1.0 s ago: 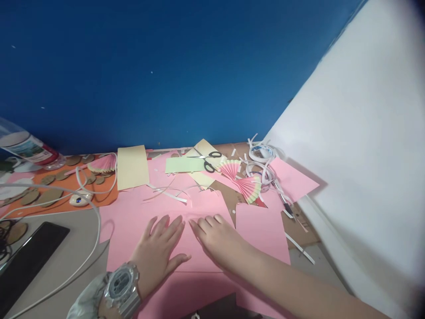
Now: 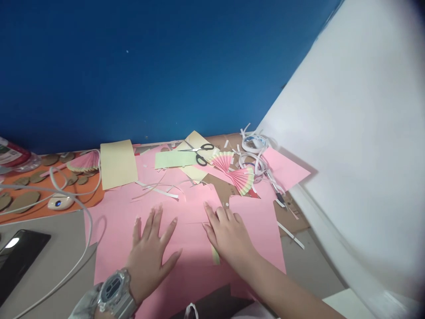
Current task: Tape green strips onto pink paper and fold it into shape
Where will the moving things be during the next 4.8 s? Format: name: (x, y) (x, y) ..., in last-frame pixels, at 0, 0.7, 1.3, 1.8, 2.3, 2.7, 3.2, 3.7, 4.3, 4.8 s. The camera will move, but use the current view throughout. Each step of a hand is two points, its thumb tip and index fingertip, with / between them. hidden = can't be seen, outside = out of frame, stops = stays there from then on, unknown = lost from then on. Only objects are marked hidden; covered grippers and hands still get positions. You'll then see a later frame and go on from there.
pink paper with green edge strips: (190, 236) (191, 240) (205, 215) (203, 213) (201, 213) (198, 217) (200, 219) (204, 221) (203, 229) (209, 229)
left hand: (178, 247)/(178, 219) (193, 208)/(195, 204) (195, 204)/(196, 207) (193, 201)/(194, 204) (184, 198)/(186, 201) (178, 192)/(177, 194) (174, 192)/(174, 189) (176, 189)/(177, 185) (193, 206)/(192, 207) (183, 196)/(180, 207)
right hand: (208, 223)/(206, 204) (206, 210)/(210, 211) (222, 190)/(220, 201) (215, 193)/(218, 203) (224, 188)/(225, 198) (223, 187)/(224, 198) (230, 189)/(228, 196) (232, 186)/(232, 197) (222, 197)/(223, 205) (232, 186)/(236, 195)

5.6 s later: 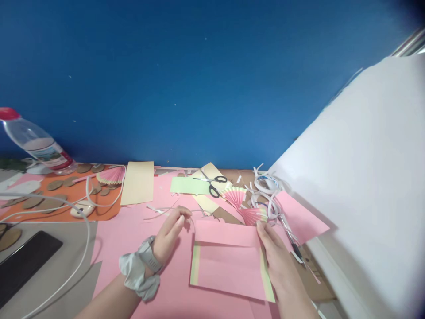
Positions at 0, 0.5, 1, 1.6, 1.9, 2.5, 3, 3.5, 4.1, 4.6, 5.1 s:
pink paper with green edge strips: (229, 260) (222, 264) (217, 269) (226, 261) (222, 265) (221, 265) (221, 265) (219, 261) (215, 260) (211, 285) (217, 292)
left hand: (184, 215)/(191, 220) (193, 219)/(187, 231) (189, 219)/(186, 230) (202, 248)/(198, 213) (197, 230)/(198, 218) (193, 217)/(191, 229) (183, 211)/(192, 225) (191, 222)/(193, 221) (190, 222)/(191, 232) (207, 245)/(192, 247) (208, 255)/(193, 252)
right hand: (258, 223)/(254, 229) (252, 227)/(252, 238) (248, 228)/(249, 240) (255, 226)/(248, 230) (251, 226)/(242, 227) (250, 226)/(249, 240) (252, 225)/(249, 239) (251, 223)/(248, 236) (253, 223)/(236, 226) (227, 261)/(236, 271) (219, 231)/(231, 244)

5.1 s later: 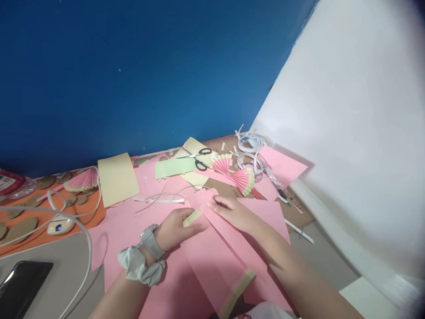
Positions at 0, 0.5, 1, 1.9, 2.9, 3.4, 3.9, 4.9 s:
left hand: (205, 225)/(191, 227) (206, 225)/(191, 227) (206, 215)/(191, 223) (205, 218)/(189, 224) (203, 213)/(189, 223) (202, 213)/(190, 224) (201, 213)/(189, 223) (202, 214)/(201, 222)
right hand: (211, 201)/(224, 209) (211, 202)/(222, 210) (207, 209)/(222, 215) (208, 205)/(217, 217) (209, 204)/(217, 212) (208, 203)/(218, 211) (209, 203)/(220, 213) (211, 221)/(227, 226)

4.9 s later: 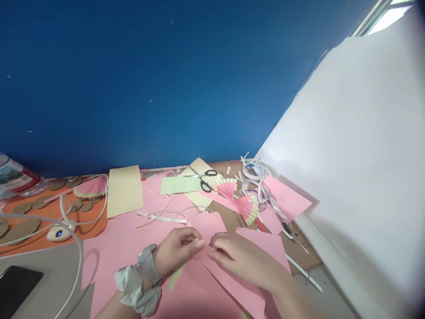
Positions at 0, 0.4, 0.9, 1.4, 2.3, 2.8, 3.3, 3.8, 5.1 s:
pink paper with green edge strips: (211, 285) (209, 285) (213, 281) (206, 284) (209, 291) (209, 293) (207, 295) (201, 283) (193, 284)
left hand: (204, 240)/(201, 247) (202, 237)/(198, 246) (198, 229)/(192, 241) (187, 242)/(182, 245) (208, 280)/(222, 258) (207, 279)/(221, 258) (208, 280)/(221, 258) (182, 298)/(191, 260) outside/(174, 277)
right hand: (213, 248)/(228, 257) (210, 243)/(223, 252) (237, 244)/(251, 258) (233, 244)/(237, 255) (228, 253)/(223, 253) (227, 254)/(220, 243) (224, 252)/(224, 246) (223, 258)/(214, 253) (189, 293)/(180, 261)

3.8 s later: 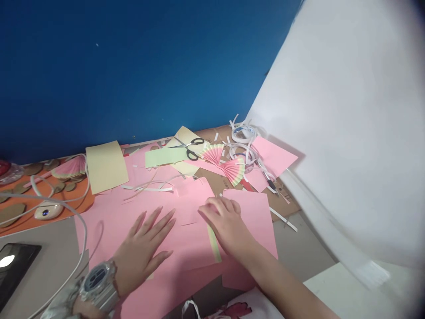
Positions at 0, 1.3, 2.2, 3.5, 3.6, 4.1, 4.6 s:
pink paper with green edge strips: (188, 237) (182, 239) (198, 230) (189, 243) (190, 243) (188, 241) (174, 198)
left hand: (172, 250)/(178, 220) (164, 271)/(164, 235) (175, 218)/(175, 214) (186, 185)/(161, 204) (187, 185)/(161, 204) (184, 182)/(162, 201) (150, 156)/(146, 175)
right hand: (209, 216)/(200, 212) (177, 245)/(168, 223) (199, 219)/(203, 210) (206, 203)/(231, 216) (207, 203)/(231, 216) (204, 201)/(223, 215) unknown

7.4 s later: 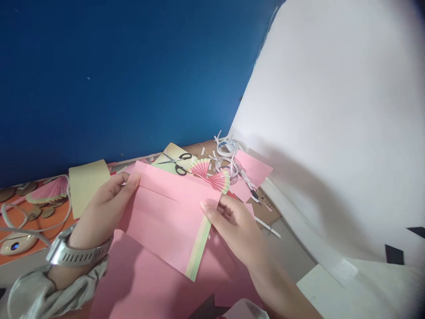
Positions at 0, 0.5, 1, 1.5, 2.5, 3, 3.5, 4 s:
right hand: (206, 204)/(211, 219) (211, 199)/(222, 221) (209, 203)/(218, 223) (208, 205)/(222, 221) (206, 204)/(217, 220) (207, 204)/(219, 220) (207, 207)/(214, 218) (208, 205)/(219, 219)

